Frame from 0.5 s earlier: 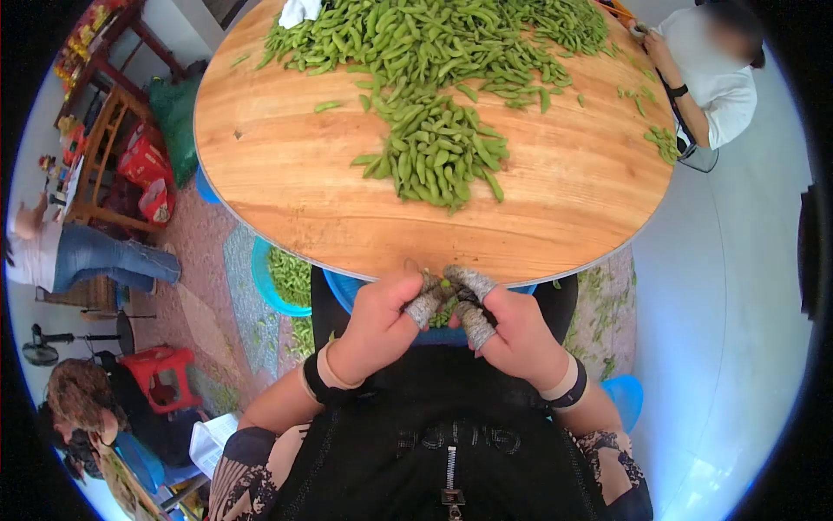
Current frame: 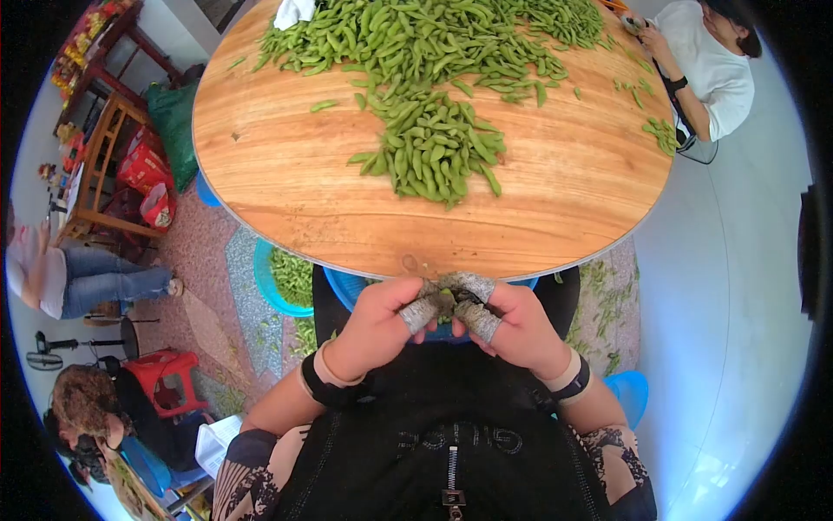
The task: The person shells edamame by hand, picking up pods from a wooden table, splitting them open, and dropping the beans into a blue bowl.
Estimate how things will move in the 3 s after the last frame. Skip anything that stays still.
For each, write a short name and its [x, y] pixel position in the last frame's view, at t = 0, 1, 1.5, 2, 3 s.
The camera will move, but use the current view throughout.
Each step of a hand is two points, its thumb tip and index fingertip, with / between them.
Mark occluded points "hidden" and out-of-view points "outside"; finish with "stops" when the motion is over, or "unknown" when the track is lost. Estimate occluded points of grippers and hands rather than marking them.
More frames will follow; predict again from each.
green edamame pod: [445, 300] [336, 282] hidden hidden hidden
green edamame pod: [491, 180] [491, 180] [472, 251] [460, 266] [469, 266]
small black shelling tool: [469, 298] [510, 220] [512, 245] [490, 276] [490, 280]
left hand: [434, 304]/[438, 306] [339, 299]/[340, 293] [391, 290]/[394, 273] [446, 290]/[449, 286] [448, 291]/[458, 284]
right hand: [462, 318]/[441, 293] [493, 229]/[497, 197] [493, 259]/[489, 242] [485, 300]/[468, 259] [490, 303]/[468, 260]

